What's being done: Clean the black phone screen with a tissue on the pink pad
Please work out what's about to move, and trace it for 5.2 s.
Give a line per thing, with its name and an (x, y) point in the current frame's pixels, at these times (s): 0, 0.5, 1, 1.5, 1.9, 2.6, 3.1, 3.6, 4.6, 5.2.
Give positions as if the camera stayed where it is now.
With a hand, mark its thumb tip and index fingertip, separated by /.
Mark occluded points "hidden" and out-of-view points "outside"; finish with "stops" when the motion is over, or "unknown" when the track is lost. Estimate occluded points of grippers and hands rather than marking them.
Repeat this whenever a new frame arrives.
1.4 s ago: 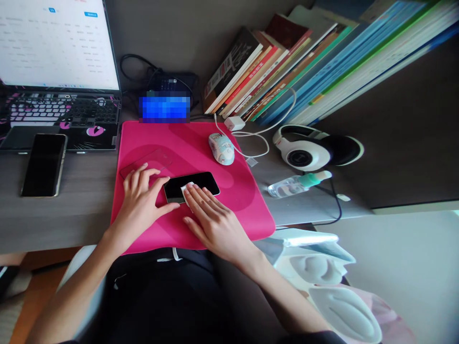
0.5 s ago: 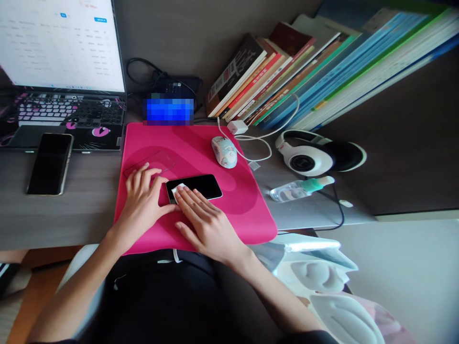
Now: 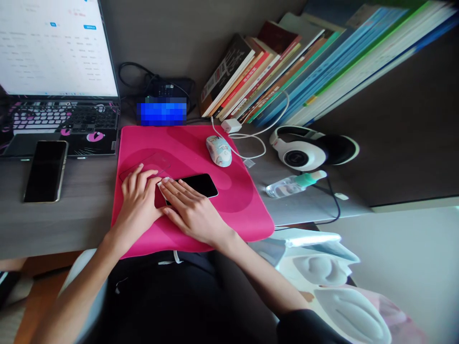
white tissue: (164, 183) (168, 193) (179, 193) (208, 188) (204, 177) (164, 181) (166, 191) (216, 170) (197, 181) (206, 196)
left hand: (163, 203)/(165, 181) (165, 202)/(168, 182) (172, 203)/(171, 181) (173, 203)/(171, 180) (174, 204)/(171, 181) (160, 203)/(164, 177) (172, 204)/(166, 174) (173, 204)/(167, 181) stops
right hand: (164, 210)/(159, 188) (174, 218)/(161, 198) (188, 213)/(173, 197) (216, 205)/(202, 187) (210, 191)/(199, 173) (163, 205)/(158, 185) (178, 200)/(161, 197) (222, 172)/(212, 168) (197, 186)/(191, 183) (211, 194)/(201, 198)

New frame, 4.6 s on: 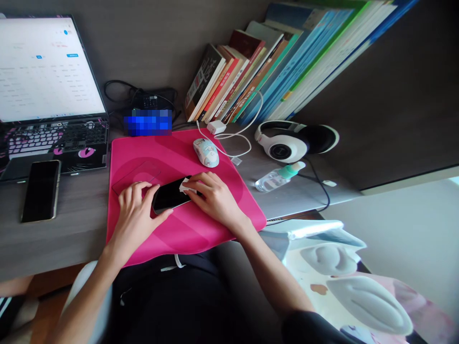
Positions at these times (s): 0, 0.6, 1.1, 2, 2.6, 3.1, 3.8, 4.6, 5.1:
black smartphone: (176, 194) (176, 194) (175, 195) (176, 193) (175, 195) (174, 194) (174, 195) (175, 197) (175, 204)
white tissue: (186, 185) (195, 200) (197, 181) (193, 180) (191, 180) (189, 180) (156, 192) (159, 208) (171, 203)
left hand: (168, 208)/(159, 186) (168, 209)/(160, 187) (152, 199)/(152, 187) (163, 209)/(152, 186) (163, 213)/(154, 187) (161, 213)/(148, 191) (160, 213)/(147, 191) (163, 214)/(150, 195) (168, 220)/(151, 200)
right hand: (186, 190)/(181, 188) (198, 197)/(191, 201) (201, 182)/(195, 182) (198, 182)/(191, 180) (196, 184)/(188, 181) (194, 185)/(185, 182) (163, 198)/(152, 198) (172, 216)/(154, 215) unknown

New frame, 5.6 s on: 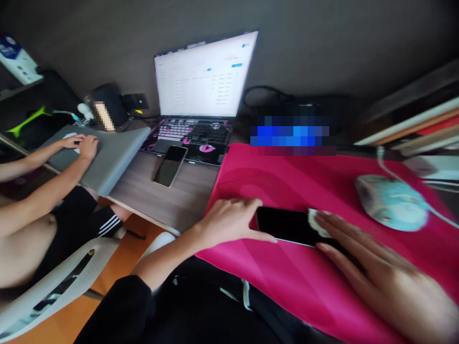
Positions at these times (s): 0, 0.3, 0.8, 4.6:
black smartphone: (294, 226) (300, 222) (301, 216) (308, 217)
white tissue: (323, 231) (339, 234) (329, 211) (364, 244)
left hand: (281, 239)/(263, 203) (277, 234)/(267, 201) (273, 226)/(268, 195) (273, 214)/(265, 200)

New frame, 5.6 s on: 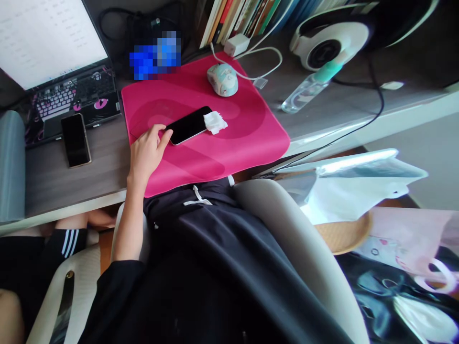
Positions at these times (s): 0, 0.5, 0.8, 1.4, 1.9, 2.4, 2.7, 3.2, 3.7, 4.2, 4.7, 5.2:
white tissue: (215, 122) (215, 122) (215, 122) (206, 121) (198, 116) (203, 115) (200, 112) (205, 118) (205, 119) (202, 117) (200, 112) (208, 120)
left hand: (171, 131)/(166, 128) (168, 131)/(162, 131) (158, 130)/(158, 139) (178, 143)/(166, 121) stops

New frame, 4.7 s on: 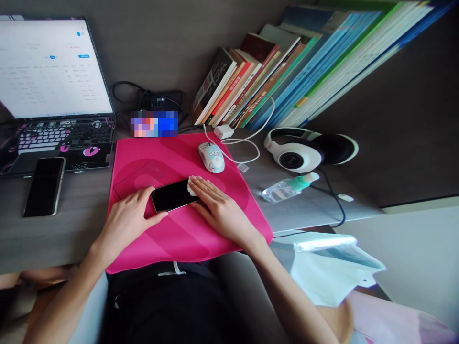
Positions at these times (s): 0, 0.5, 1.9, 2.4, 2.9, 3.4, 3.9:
white tissue: (193, 185) (199, 195) (194, 187) stops
right hand: (194, 204)/(186, 180) (205, 205)/(189, 198) (194, 206)/(186, 184) stops

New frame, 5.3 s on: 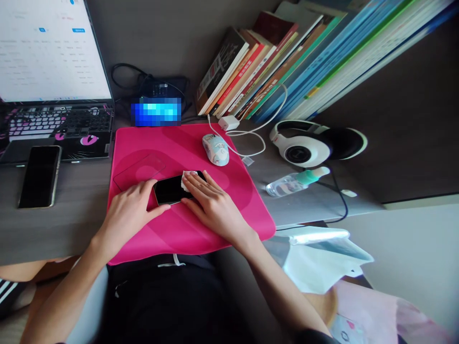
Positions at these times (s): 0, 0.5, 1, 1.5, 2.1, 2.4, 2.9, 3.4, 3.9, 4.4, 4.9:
white tissue: (187, 180) (190, 190) (179, 186) (180, 190) (167, 187) (168, 189) (157, 190) (157, 190) (175, 194) (191, 185) (197, 183)
left hand: (166, 205)/(158, 179) (166, 204)/(158, 179) (165, 205)/(158, 179) (166, 205)/(158, 179) (165, 205)/(157, 181) (163, 205)/(156, 181) (156, 206)/(153, 185) (156, 204)/(154, 177) (164, 206)/(157, 180) stops
right hand: (185, 199)/(177, 177) (196, 202)/(179, 196) (180, 204)/(172, 188) (192, 204)/(171, 195) (169, 206)/(159, 187) (170, 212)/(161, 193) (159, 212)/(147, 197) (160, 214)/(146, 198) (185, 210)/(167, 201) (198, 199)/(184, 184) (201, 198)/(190, 179)

